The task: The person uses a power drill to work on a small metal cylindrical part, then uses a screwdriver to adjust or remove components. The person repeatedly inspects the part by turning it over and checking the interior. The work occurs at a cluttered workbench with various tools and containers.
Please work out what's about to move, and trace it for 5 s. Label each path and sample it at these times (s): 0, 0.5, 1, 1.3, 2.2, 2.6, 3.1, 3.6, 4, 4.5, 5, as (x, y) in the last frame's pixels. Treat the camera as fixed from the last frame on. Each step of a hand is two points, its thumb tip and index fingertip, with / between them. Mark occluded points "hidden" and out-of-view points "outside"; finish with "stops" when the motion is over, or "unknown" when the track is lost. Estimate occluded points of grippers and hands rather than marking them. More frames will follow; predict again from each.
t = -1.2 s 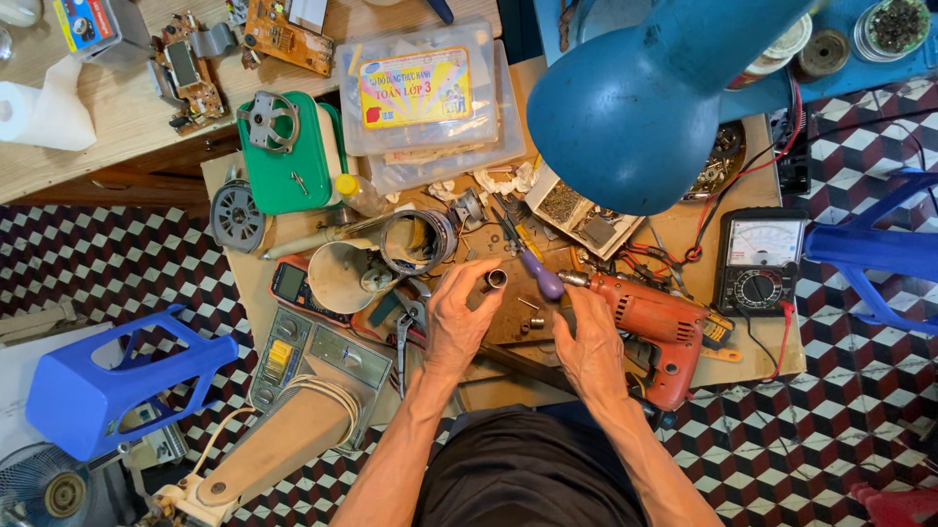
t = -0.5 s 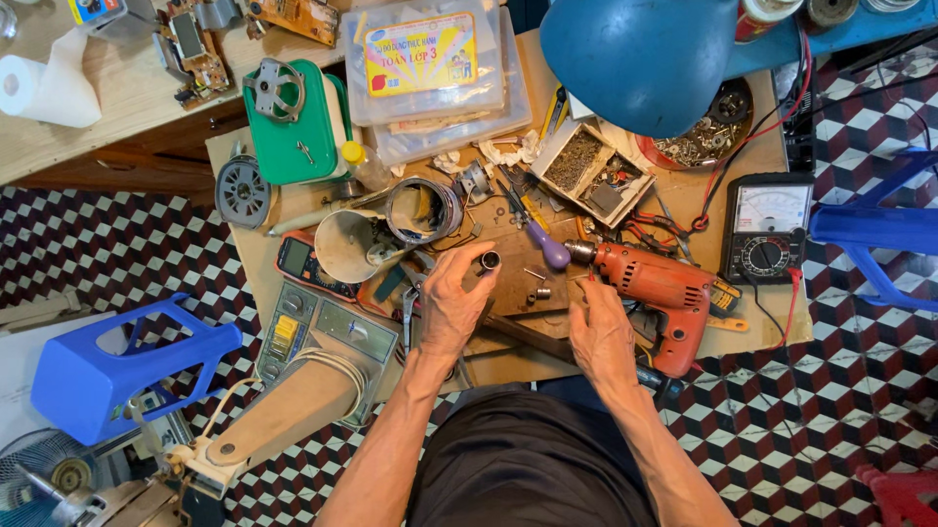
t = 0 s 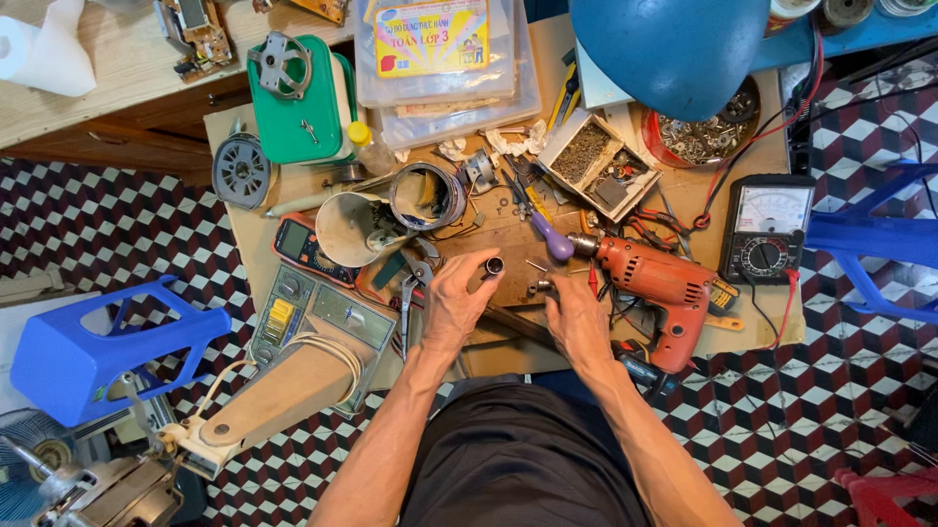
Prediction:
small silver metal sleeve: (544, 285) (543, 278) (543, 271) (525, 259) (552, 274) hidden hidden hidden hidden (553, 274) (554, 272)
small metal ring: (531, 291) (531, 291) (531, 291) (531, 291) (531, 291) (519, 280) (501, 262) stops
right hand: (549, 301)/(552, 279) (541, 292)/(550, 283) (546, 269)/(541, 260) (529, 268)/(530, 255) (553, 284)/(560, 262) (527, 289)/(528, 279) (503, 262)/(508, 246) (505, 268)/(508, 249) (521, 281)/(525, 266) (548, 287)/(559, 263) (547, 278)/(556, 258)

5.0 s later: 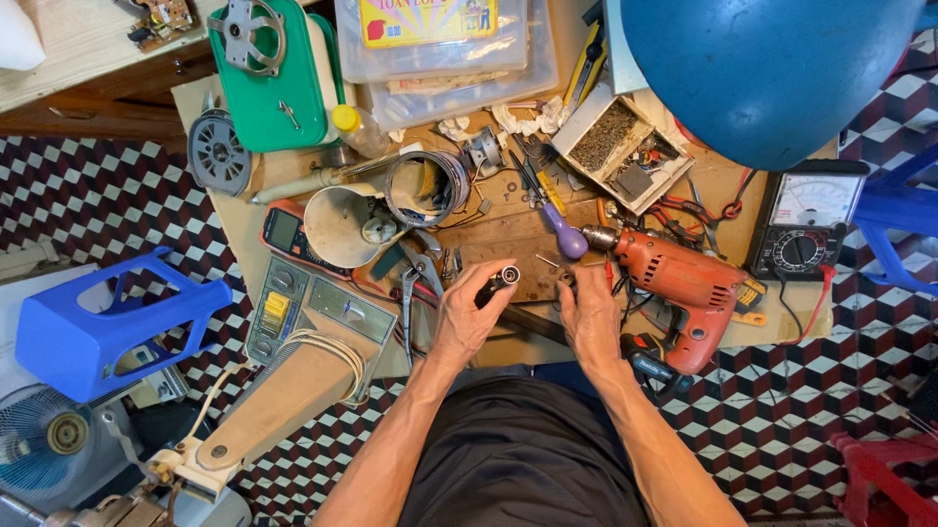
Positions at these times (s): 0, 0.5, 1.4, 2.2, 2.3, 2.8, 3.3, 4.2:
small silver metal sleeve: (566, 278) (548, 278) (513, 276) hidden hidden hidden hidden hidden
left hand: (511, 289)/(508, 261) (508, 294)/(507, 263) (513, 298)/(504, 263) (515, 257)/(529, 266) (514, 257)/(528, 265) (498, 304)/(490, 279) (517, 279)/(509, 255) (528, 278)/(511, 258)
right hand: (558, 285)/(569, 264) (531, 287)/(532, 253) (531, 275)/(526, 241) (514, 305)/(522, 263) (514, 298)/(522, 263) (512, 304)/(534, 256) (504, 298)/(536, 249) (556, 273)/(561, 258)

